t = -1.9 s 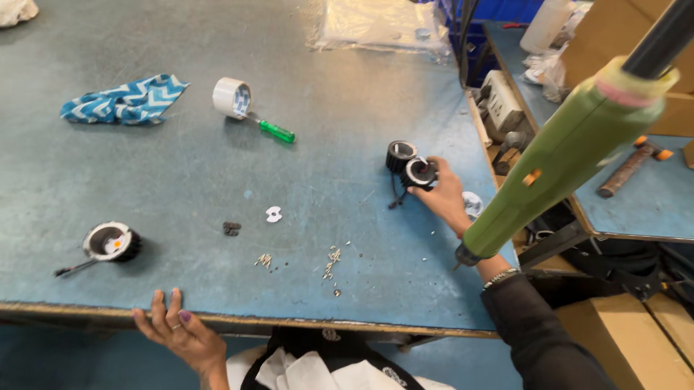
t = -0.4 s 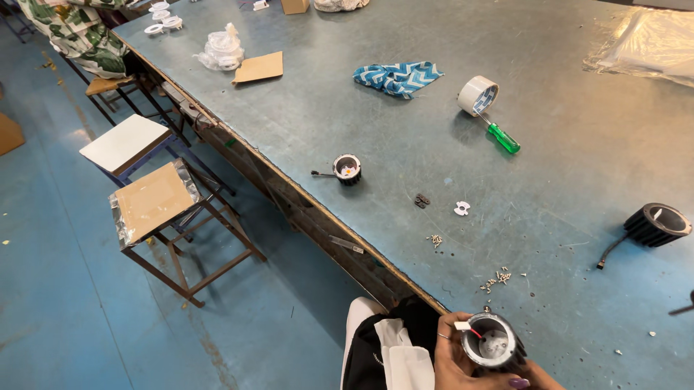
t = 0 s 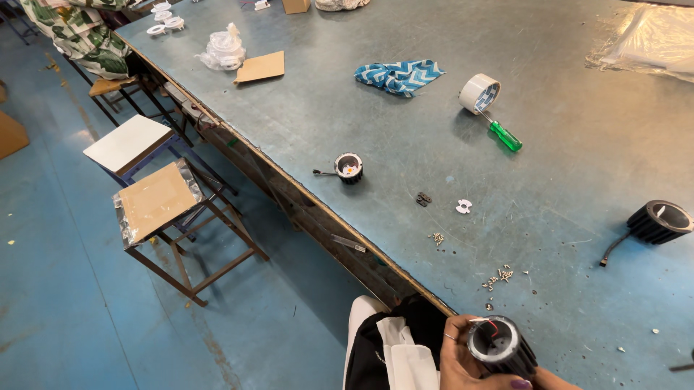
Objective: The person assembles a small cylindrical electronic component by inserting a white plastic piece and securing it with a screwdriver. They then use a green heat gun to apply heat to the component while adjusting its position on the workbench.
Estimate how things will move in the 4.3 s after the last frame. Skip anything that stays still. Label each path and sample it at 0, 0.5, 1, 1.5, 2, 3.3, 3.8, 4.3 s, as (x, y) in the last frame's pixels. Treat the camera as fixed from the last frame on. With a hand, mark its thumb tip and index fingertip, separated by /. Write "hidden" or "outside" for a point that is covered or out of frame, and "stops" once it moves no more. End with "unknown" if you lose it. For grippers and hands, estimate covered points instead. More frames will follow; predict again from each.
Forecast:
black finned cylindrical lamp housing with cable: (499, 344) (525, 365) (532, 346) (520, 352) outside (537, 330) (544, 324) (551, 322)
left hand: (523, 375)/(483, 320) outside/(511, 336) (551, 381)/(530, 318) outside/(527, 320) outside/(544, 346) (528, 359)/(542, 302) (531, 350)/(548, 299) (546, 349)/(545, 291)
right hand: (495, 373)/(497, 356) (513, 386)/(512, 384) outside/(529, 385) outside/(536, 378) outside (592, 342)/(589, 326) (562, 331)/(550, 316) (571, 336)/(559, 319)

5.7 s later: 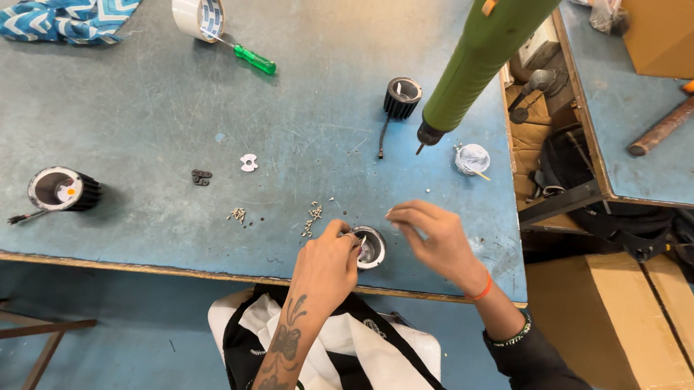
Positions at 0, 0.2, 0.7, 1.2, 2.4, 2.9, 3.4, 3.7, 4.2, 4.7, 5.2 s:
thin paste applicator stick: (479, 173) hidden hidden hidden (491, 165) (466, 186) (437, 211) (396, 240) (378, 238) (370, 240) (367, 242)
right hand: (399, 223)/(392, 216) (464, 185)/(462, 176) (486, 186)/(482, 170) (484, 162)/(479, 154) (496, 169)/(491, 163) (503, 170)/(497, 166) (456, 222)/(448, 210) (410, 238)/(401, 233) (390, 232)/(383, 230) (384, 231)/(376, 226) (382, 231)/(373, 225)

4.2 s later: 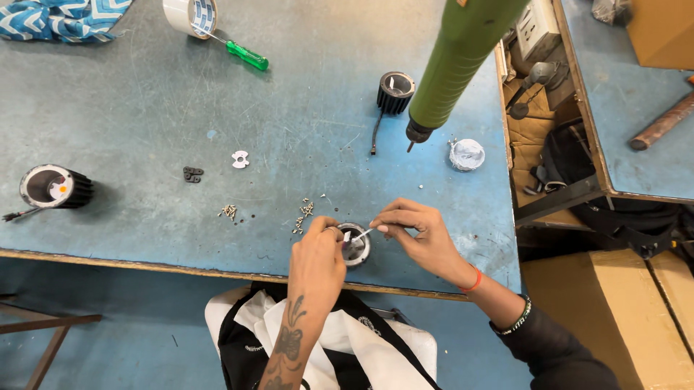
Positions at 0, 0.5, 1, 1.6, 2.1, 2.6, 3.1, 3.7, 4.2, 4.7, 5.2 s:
thin paste applicator stick: (364, 233) (357, 235) (354, 236) (355, 238) (356, 239) (356, 242) (356, 241) (355, 238) (365, 236) (473, 166) hidden
left hand: (337, 241)/(340, 238) (338, 248)/(345, 241) (338, 248)/(346, 239) (338, 249)/(345, 238) (339, 250)/(345, 240) (338, 249)/(344, 242) (338, 250)/(344, 239) (337, 252)/(343, 242) (337, 251)/(343, 240) (338, 256)/(341, 246) (343, 290)/(343, 244)
right hand: (380, 227)/(373, 225) (374, 226)/(366, 221) (371, 226)/(362, 220) (379, 232)/(362, 226) (379, 233)/(362, 229) (380, 236)/(362, 231) (382, 236)/(362, 231) (374, 229)/(363, 224) (386, 224)/(376, 221) (490, 169)/(485, 162) (467, 186)/(466, 173)

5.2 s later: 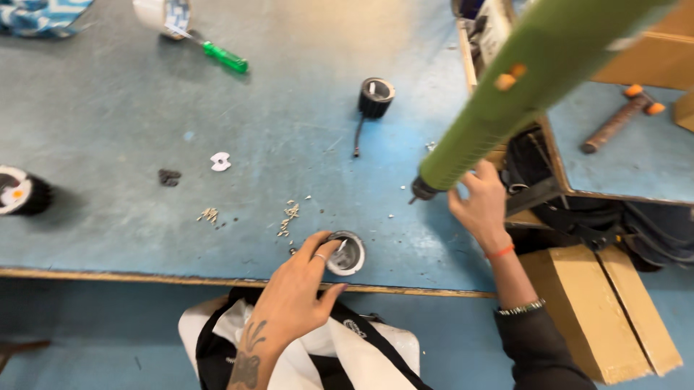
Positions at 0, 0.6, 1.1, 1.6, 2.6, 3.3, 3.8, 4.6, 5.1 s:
black finned cylindrical lamp housing with cable: (343, 253) (345, 252) (347, 251) (350, 257) (350, 254) (349, 258) (356, 261) (360, 276) (342, 279)
left hand: (339, 287)/(338, 242) (343, 275)/(330, 237) (345, 275)/(333, 240) (353, 278)/(338, 253) (334, 286)/(339, 258) (352, 282)/(333, 250) (357, 282)/(333, 245) (327, 279)/(333, 275) (319, 290)/(320, 267)
right hand: (451, 184)/(450, 173) (359, 240)/(345, 232) (359, 245)/(351, 237) (365, 263)/(354, 253) (351, 252)/(353, 250) (353, 259)/(353, 252) (359, 262)/(355, 251) (378, 273)/(372, 260) (365, 276)/(360, 261)

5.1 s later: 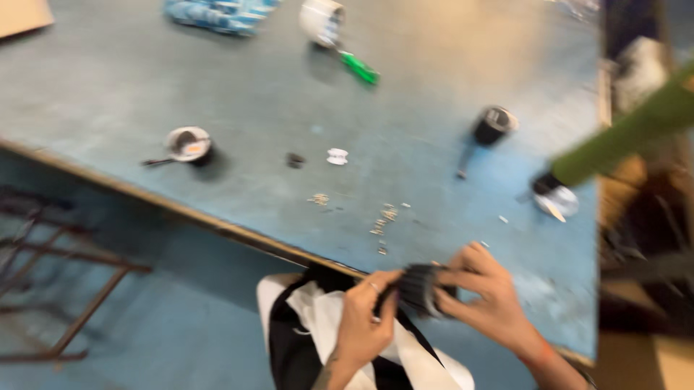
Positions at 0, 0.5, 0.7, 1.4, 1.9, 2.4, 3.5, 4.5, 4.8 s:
black finned cylindrical lamp housing with cable: (421, 290) (432, 265) (430, 267) (430, 267) (429, 268) (431, 267) (427, 268) stops
left hand: (397, 294)/(403, 273) (429, 288)/(429, 255) (418, 290)/(422, 261) (412, 287)/(424, 264) (401, 287)/(416, 267) (402, 288)/(416, 268) (398, 292)/(414, 270) stops
right hand: (443, 295)/(441, 279) (436, 265)/(435, 257) (436, 264)/(432, 258) (434, 265)/(433, 255) (433, 264)/(442, 249) (435, 265)/(428, 257) (425, 264)/(429, 255) (433, 266)/(423, 261) (436, 272)/(439, 269)

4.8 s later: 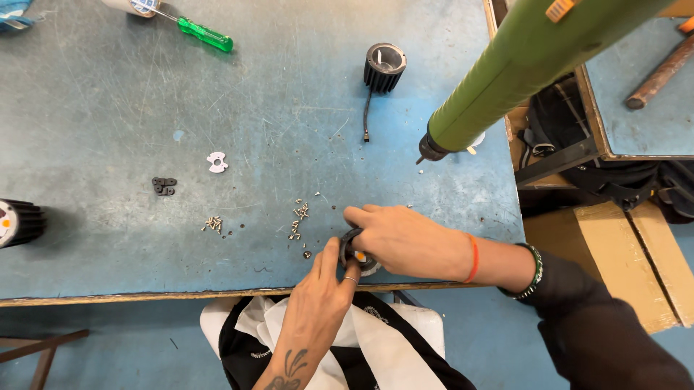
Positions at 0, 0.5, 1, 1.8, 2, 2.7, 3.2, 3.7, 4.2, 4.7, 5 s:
left hand: (336, 287)/(348, 262) (329, 286)/(344, 252) (334, 284)/(347, 251) (342, 282)/(351, 254) (347, 283)/(355, 252) (345, 284)/(358, 250) (355, 273)/(355, 260) (332, 283)/(346, 260) (333, 275)/(348, 249) (340, 271)/(350, 250) (341, 271)/(353, 247)
right hand: (370, 256)/(372, 252) (372, 254)/(371, 248) (372, 257)/(375, 250) (371, 258)/(375, 250) (375, 255)/(380, 247) (377, 253)/(381, 247) (377, 255)/(380, 246) (380, 251)/(391, 248) (386, 251)/(392, 251) (383, 246)/(385, 244) (383, 245)/(381, 244)

